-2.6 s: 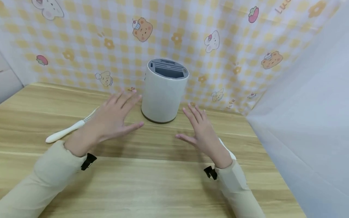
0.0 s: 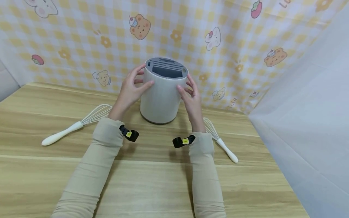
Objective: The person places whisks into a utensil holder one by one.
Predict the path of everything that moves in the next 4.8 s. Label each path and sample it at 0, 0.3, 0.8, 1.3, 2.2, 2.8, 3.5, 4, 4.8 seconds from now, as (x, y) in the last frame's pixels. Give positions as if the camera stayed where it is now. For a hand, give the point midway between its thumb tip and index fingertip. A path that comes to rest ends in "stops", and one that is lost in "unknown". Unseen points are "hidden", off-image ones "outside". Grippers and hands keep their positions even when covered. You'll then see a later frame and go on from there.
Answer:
white cylindrical utensil holder: (163, 91) (162, 93) (162, 95) (163, 98) (161, 105) (160, 109) (158, 113) (157, 117) (159, 122)
left hand: (147, 71) (147, 71) (146, 73) (147, 77) (143, 85) (141, 89) (137, 93) (136, 97) (137, 104)
right hand: (181, 79) (181, 79) (181, 82) (183, 85) (183, 95) (183, 101) (181, 104) (181, 109) (185, 116)

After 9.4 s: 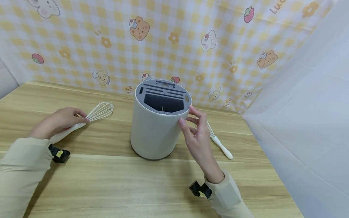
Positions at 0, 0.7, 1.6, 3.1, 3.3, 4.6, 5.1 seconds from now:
larger white whisk: (83, 122) (85, 121) (98, 92) hidden (107, 72) (148, 96) (150, 100)
left hand: (83, 120) (91, 112) (90, 82) unknown

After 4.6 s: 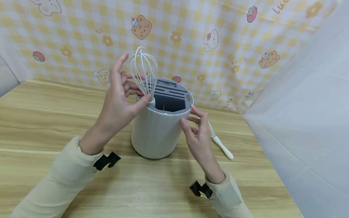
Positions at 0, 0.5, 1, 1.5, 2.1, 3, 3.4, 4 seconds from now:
larger white whisk: (149, 96) (152, 100) (154, 102) stops
left hand: (137, 75) (146, 80) (144, 80) (137, 78) (126, 86) (136, 91) stops

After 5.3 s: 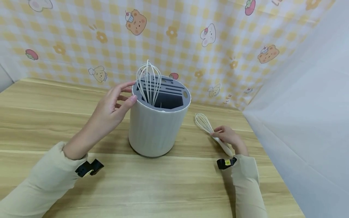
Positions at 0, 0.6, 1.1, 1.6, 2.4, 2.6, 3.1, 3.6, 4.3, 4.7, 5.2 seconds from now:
smaller white whisk: (213, 134) (213, 134) (212, 134) (214, 130) (219, 111) (222, 107) (229, 100) (238, 100) (235, 93) (225, 84) (196, 89)
right hand: (211, 133) (211, 135) (210, 135) (211, 130) (217, 113) (220, 110) (229, 105) (234, 104) (229, 95) (219, 87) (194, 91)

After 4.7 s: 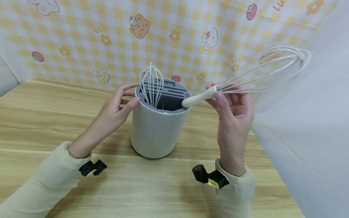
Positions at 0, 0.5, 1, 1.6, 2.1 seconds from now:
smaller white whisk: (226, 87) (198, 92) (189, 99) (170, 105) (170, 105)
right hand: (220, 90) (196, 93) (200, 88) (191, 91) unknown

